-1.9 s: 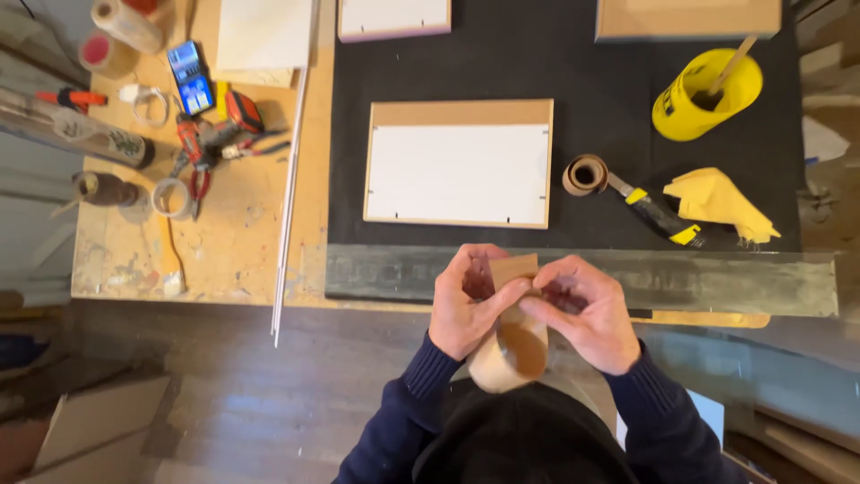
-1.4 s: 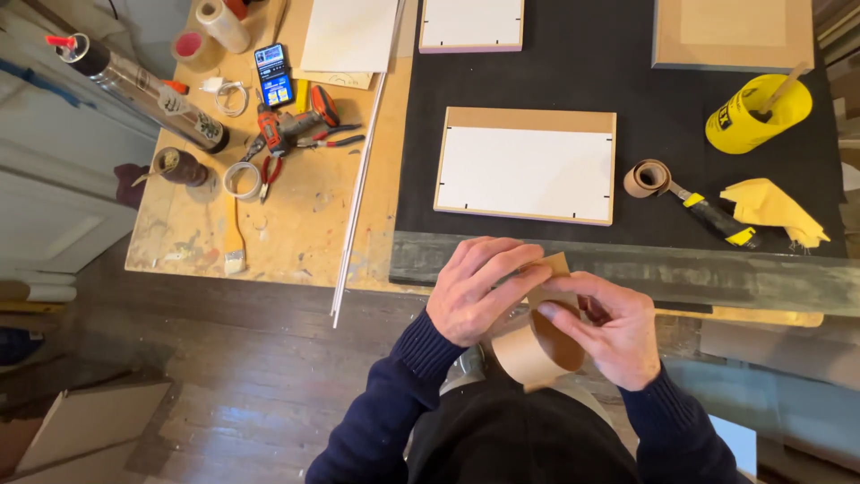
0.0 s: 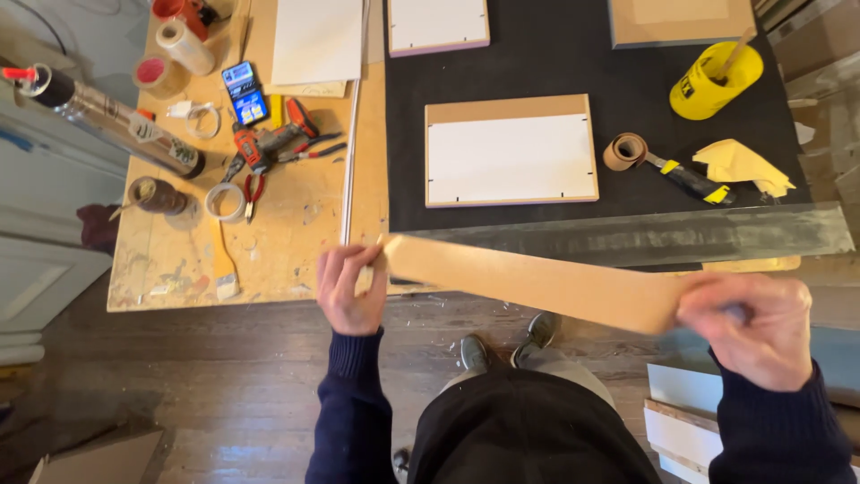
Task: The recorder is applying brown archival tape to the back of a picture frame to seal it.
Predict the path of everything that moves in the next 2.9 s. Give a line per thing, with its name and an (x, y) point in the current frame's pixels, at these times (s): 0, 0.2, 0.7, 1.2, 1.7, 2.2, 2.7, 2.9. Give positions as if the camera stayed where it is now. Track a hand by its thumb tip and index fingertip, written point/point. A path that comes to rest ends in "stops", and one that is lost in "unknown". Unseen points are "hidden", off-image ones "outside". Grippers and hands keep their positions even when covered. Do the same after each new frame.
brown tape strip: (535, 284) (575, 276) (531, 311) (588, 287) (562, 283) (528, 219) (557, 185) (557, 185)
left hand: (382, 260)/(379, 252) (425, 326)/(421, 317) (541, 253)/(570, 220) (520, 242)/(526, 225) (455, 222)/(450, 208) (440, 233)/(440, 223) (656, 139)/(626, 91) (725, 112)/(694, 50)
right hand: (698, 316)/(691, 307) (703, 236)/(702, 216) (562, 270)/(562, 251) (613, 297)/(621, 274) (652, 342)/(636, 306) (591, 224)/(589, 216) (750, 79)/(754, 73) (739, 55)/(749, 50)

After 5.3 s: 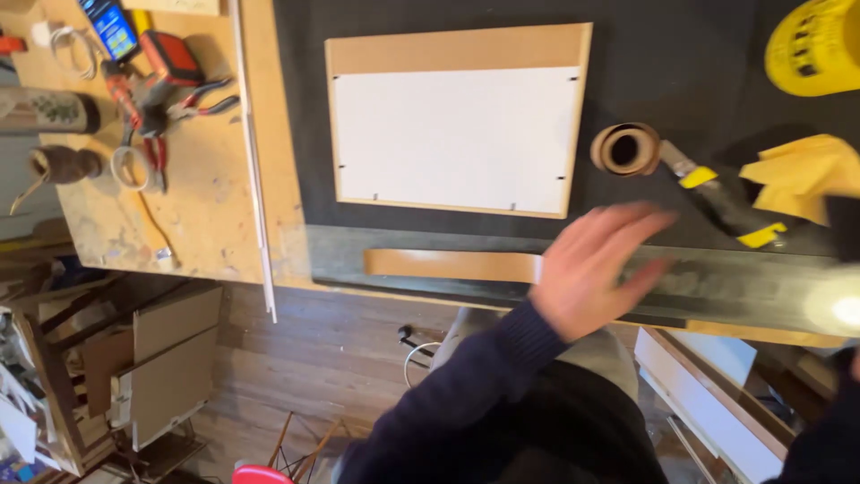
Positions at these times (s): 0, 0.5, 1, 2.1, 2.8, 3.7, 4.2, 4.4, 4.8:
brown tape strip: (464, 265) (443, 271) (432, 273) (437, 263) (455, 261) (444, 264) (459, 259) (457, 261) (437, 262)
foam brush with wooden handle: hidden (479, 330) (428, 291) (463, 280) (567, 287) (478, 283) (579, 293) (599, 312) (420, 291)
left hand: (656, 259)/(649, 216) (352, 264)/(338, 249) (352, 265)/(344, 254) (365, 262)/(361, 250) (370, 261)/(365, 250) (368, 261)/(363, 251) (374, 260)/(368, 248) (373, 261)/(369, 250) (490, 317)/(477, 278)

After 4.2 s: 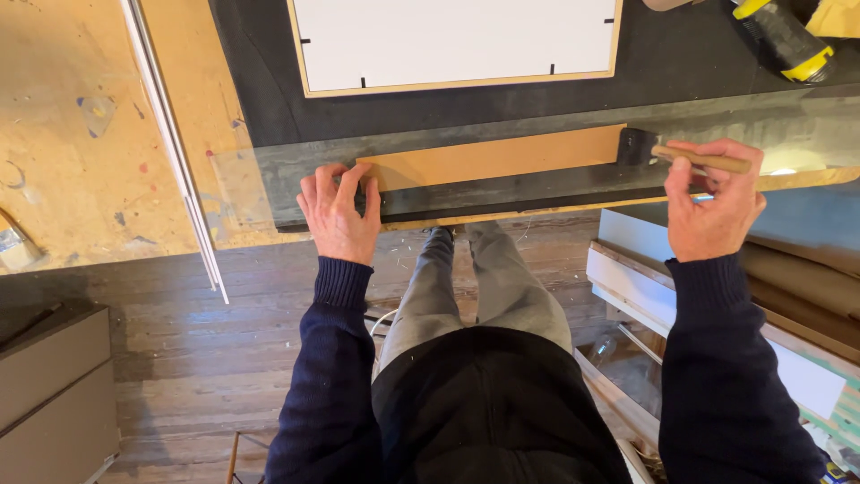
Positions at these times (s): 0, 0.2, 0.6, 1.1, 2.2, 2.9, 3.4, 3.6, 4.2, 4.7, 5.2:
brown tape strip: (494, 157) (492, 160) (474, 163) (401, 171) (427, 175) (481, 163) (517, 149) (507, 154) (530, 166) (517, 171) (491, 98)
foam brush with wooden handle: (677, 155) (730, 160) (514, 169) (375, 193) (269, 204) hidden hidden hidden hidden hidden hidden
left hand: (372, 183)/(364, 166) (372, 184)/(366, 169) (540, 226)/(519, 179) (533, 207)/(494, 177) (521, 212)/(477, 181) (498, 181)/(501, 139) (535, 173)/(528, 123) (529, 175)/(510, 124) (513, 184)/(497, 137) (406, 198)/(386, 155) (335, 119)/(317, 72)
right hand: (680, 162)/(708, 155) (723, 166)/(755, 159) (515, 170)/(523, 150) (380, 204)/(374, 181) (277, 212)/(273, 191) unknown

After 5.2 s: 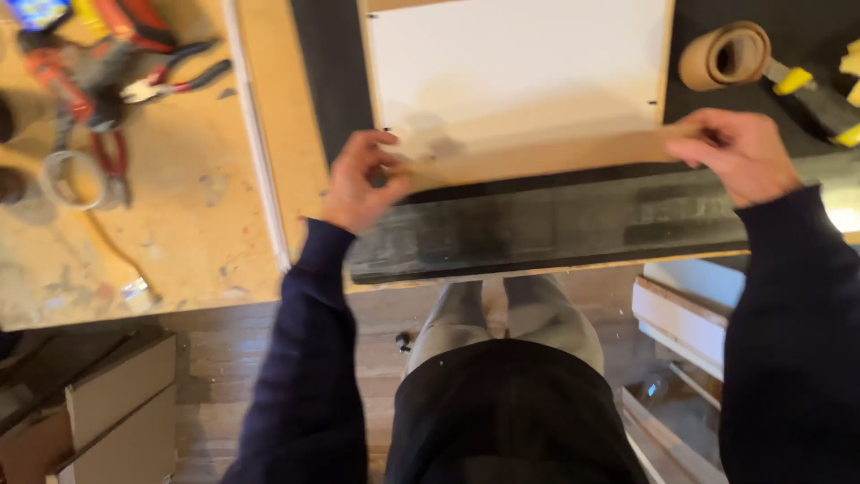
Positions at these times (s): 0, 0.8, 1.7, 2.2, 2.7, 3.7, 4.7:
brown tape strip: (535, 157) (523, 141) (523, 141) (524, 140) (522, 139) (534, 139) (530, 139)
left hand: (405, 177)/(392, 142) (388, 156)/(373, 125) (385, 159)/(370, 126) (383, 158)/(370, 127) (381, 159)/(367, 128) (382, 164)/(370, 130) (381, 166)/(368, 133)
right hand: (674, 148)/(672, 139) (640, 141)/(641, 127) (635, 141)/(641, 127) (636, 144)/(641, 128) (640, 148)/(642, 126) (647, 147)/(656, 100) (647, 149)/(661, 97)

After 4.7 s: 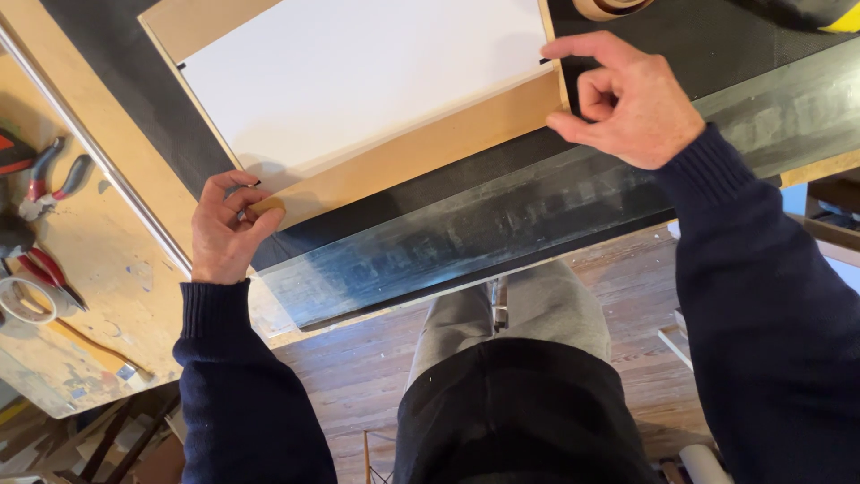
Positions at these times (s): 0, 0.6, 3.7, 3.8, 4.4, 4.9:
left hand: (278, 215)/(252, 183) (275, 210)/(248, 183) (359, 256)/(318, 222) (361, 256)/(318, 219) (349, 256)/(305, 219) (329, 266)/(286, 229)
right hand: (557, 125)/(555, 55) (557, 123)/(582, 79) (410, 243)/(399, 238) (385, 254)/(364, 243) (369, 257)/(347, 234) (467, 231)/(459, 203)

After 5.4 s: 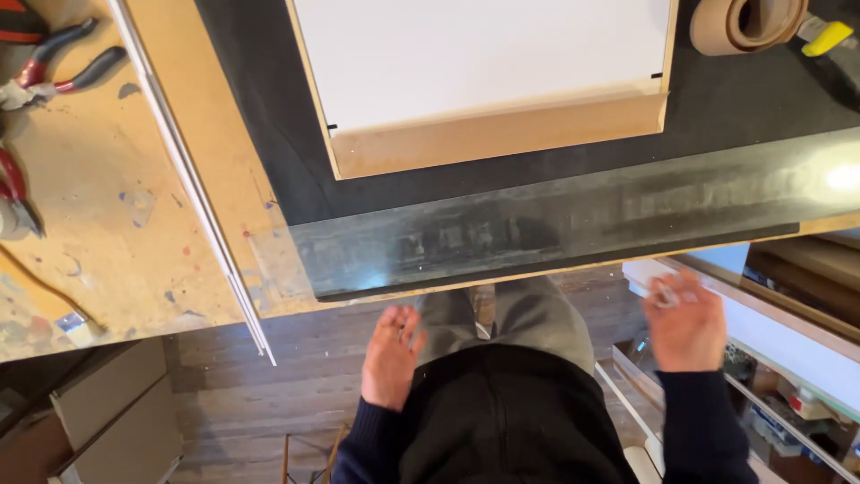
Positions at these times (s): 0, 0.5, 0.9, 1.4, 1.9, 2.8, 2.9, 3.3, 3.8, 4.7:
left hand: (395, 333)/(400, 313) (427, 321)/(424, 286) (558, 432)/(585, 389) outside (412, 220)/(390, 199) (367, 172)/(350, 171) (363, 172)/(347, 173) (360, 168)/(346, 167) (359, 170)/(347, 169) (340, 179)/(331, 174)
right hand: (698, 285)/(685, 269) (586, 286)/(583, 262) (615, 354)/(564, 310) outside (685, 156)/(707, 148) (680, 128)/(693, 129) (679, 126)/(692, 127) (670, 130)/(681, 134) (643, 134)/(652, 136) (445, 164)/(448, 163)

